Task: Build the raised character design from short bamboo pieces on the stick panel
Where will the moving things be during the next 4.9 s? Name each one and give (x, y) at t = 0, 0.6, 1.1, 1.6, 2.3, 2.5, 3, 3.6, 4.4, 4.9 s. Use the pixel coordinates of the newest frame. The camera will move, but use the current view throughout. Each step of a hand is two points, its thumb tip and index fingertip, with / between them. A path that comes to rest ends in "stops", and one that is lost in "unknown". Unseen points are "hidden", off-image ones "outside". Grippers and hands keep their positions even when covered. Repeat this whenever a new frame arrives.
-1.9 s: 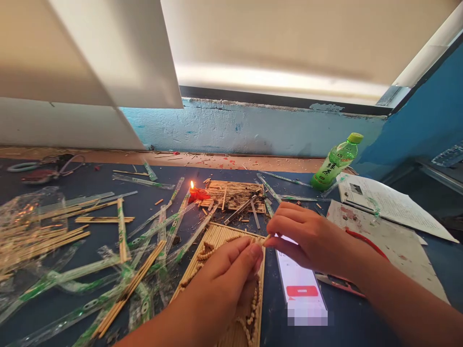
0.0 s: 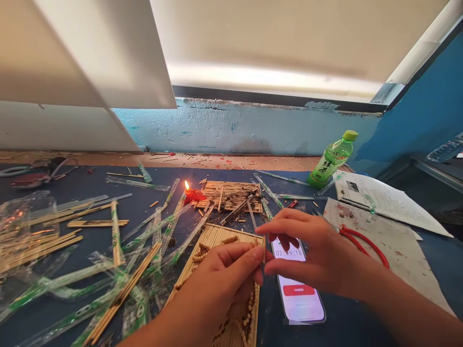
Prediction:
scissors with red and yellow handles: (352, 242) (352, 242) (352, 242) (347, 246) (325, 298) (312, 303) (314, 308) (315, 309) (317, 312) (312, 313)
short bamboo stick pieces: (263, 253) (261, 252) (256, 241) (259, 255) (267, 263) (264, 266) (264, 270) stops
left hand: (267, 244)/(265, 274) (270, 252)/(275, 274) (262, 241)/(266, 261) (274, 255)/(273, 286) (282, 270)/(274, 311) (280, 271)/(269, 314) (283, 281)/(280, 312) (287, 280)/(270, 318) (287, 284)/(275, 318) (278, 281)/(278, 313)
right hand: (269, 274)/(258, 235) (267, 264)/(253, 241) (308, 235)/(299, 219) (353, 250)/(356, 245) (322, 320)/(296, 261) (312, 319)/(283, 268) (323, 345)/(287, 270) outside/(288, 277) outside/(291, 283) outside/(289, 281)

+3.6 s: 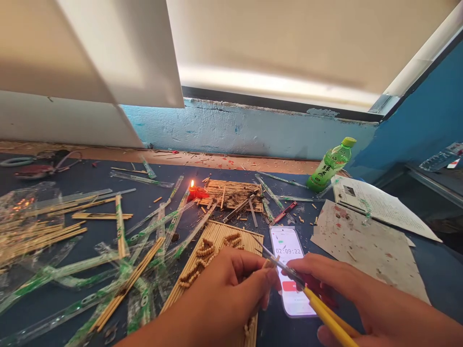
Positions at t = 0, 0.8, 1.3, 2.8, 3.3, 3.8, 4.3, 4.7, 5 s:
scissors with red and yellow handles: (314, 296) (316, 299) (312, 299) hidden (299, 299) (316, 290) (347, 238) (354, 239) (354, 239)
short bamboo stick pieces: (266, 265) (267, 267) (267, 265) (267, 260) (270, 260) (270, 260) (250, 228) (270, 236) (319, 234)
left hand: (289, 270)/(272, 305) (290, 273)/(278, 305) (280, 272)/(279, 301) (261, 267)/(273, 273) (256, 281)/(268, 262) (261, 267)/(271, 276) (262, 235)/(265, 249) (284, 240)/(280, 260) (327, 242)/(321, 252)
right hand: (325, 343)/(288, 271) outside/(291, 276) (318, 340)/(289, 274) unknown

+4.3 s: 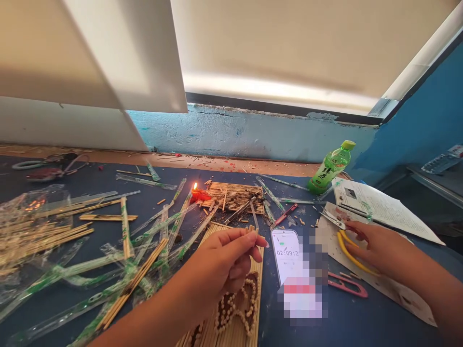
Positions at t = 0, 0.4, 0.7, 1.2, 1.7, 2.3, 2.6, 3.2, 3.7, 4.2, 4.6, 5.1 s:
scissors with red and yellow handles: (349, 241) (358, 240) stops
short bamboo stick pieces: (252, 229) (271, 237) (320, 237) hidden hidden (233, 230) (233, 238) (234, 238) (229, 235) (226, 231) (219, 225) hidden
translucent glue stick: (255, 216) (255, 216) (255, 216) (255, 216) (255, 216) (255, 216) (255, 216) (255, 216) (255, 216) (254, 206) (259, 192) (260, 188)
left hand: (263, 236)/(266, 250) (285, 242)/(281, 262) (328, 244)/(322, 254) (338, 245)/(331, 237) (312, 218)/(310, 217) (240, 236)/(234, 227) (238, 241)/(234, 237) (238, 239)/(235, 237) (238, 236)/(234, 233) (230, 233)/(229, 233) (221, 226)/(220, 224) (216, 213)/(227, 212)
right hand: (346, 239)/(345, 230) (307, 239)/(288, 220) (325, 207)/(308, 207) (328, 209)/(321, 217) (329, 293)/(320, 256) (297, 276)/(302, 255) (294, 233)/(292, 234) (277, 214)/(274, 220) (278, 205)/(277, 206) (254, 213)/(258, 213) (259, 193)/(260, 200) (261, 190)/(262, 195)

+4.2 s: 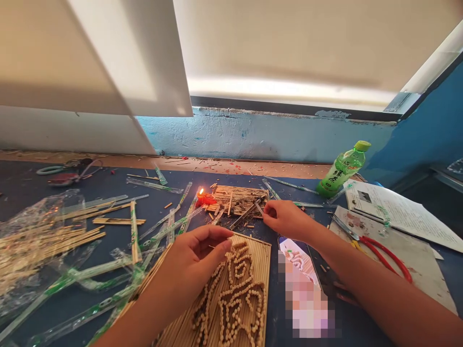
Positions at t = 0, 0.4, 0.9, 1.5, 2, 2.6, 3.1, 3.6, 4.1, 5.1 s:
short bamboo stick pieces: (231, 239) (224, 232) hidden hidden hidden hidden hidden hidden hidden (214, 223)
translucent glue stick: (260, 210) (265, 197) (267, 192) (268, 201) (272, 193) (272, 198) (272, 191) (277, 194) (312, 151) (227, 185)
left hand: (236, 242)/(234, 240) (226, 233)/(225, 230) (221, 220)/(232, 219) (256, 214)/(252, 207) (251, 221)/(247, 212) (250, 216)/(247, 208) (251, 212)/(248, 205) unknown
right hand: (260, 217)/(264, 218) (266, 197)/(267, 205) (268, 194)/(269, 199) (269, 205)/(269, 200) (274, 202)/(274, 196) (276, 202)/(277, 199) (273, 197)/(274, 195) (282, 191)/(285, 200) (330, 149)/(319, 152) (231, 182)/(229, 184)

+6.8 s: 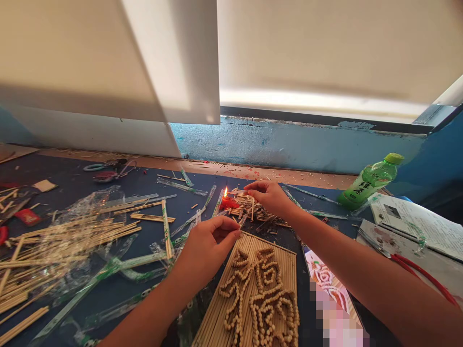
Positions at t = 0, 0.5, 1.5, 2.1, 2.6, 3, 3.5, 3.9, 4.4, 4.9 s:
short bamboo stick pieces: (239, 229) (240, 228) (239, 227) (239, 229) (242, 225) (263, 228) (259, 221) (267, 227) stops
translucent glue stick: (241, 192) (241, 192) hidden (258, 179) (296, 190) (302, 194) (309, 202) (300, 217) (294, 225) (295, 222)
left hand: (242, 232)/(240, 233) (242, 230)/(240, 233) (241, 229)/(240, 234) (241, 232)/(241, 232) (246, 227)/(241, 235) (269, 228)/(261, 229) (264, 223)/(258, 225) (270, 229)/(263, 231) (274, 232)/(267, 234) (274, 231)/(267, 234)

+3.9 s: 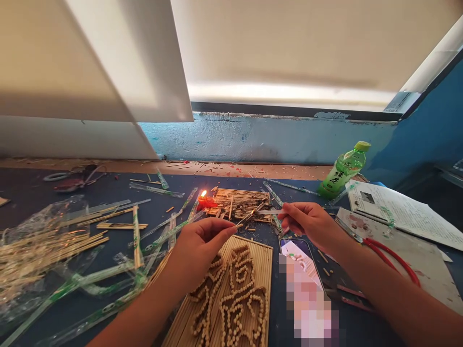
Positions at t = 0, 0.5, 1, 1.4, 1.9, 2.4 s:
translucent glue stick: (272, 212) (265, 221) (266, 218) (268, 214) (268, 212) (276, 209)
right hand: (282, 204)/(277, 220) (276, 212)/(274, 229) (278, 212)/(275, 225) (279, 210)/(276, 222) (279, 210)/(277, 217) (280, 212)/(286, 214)

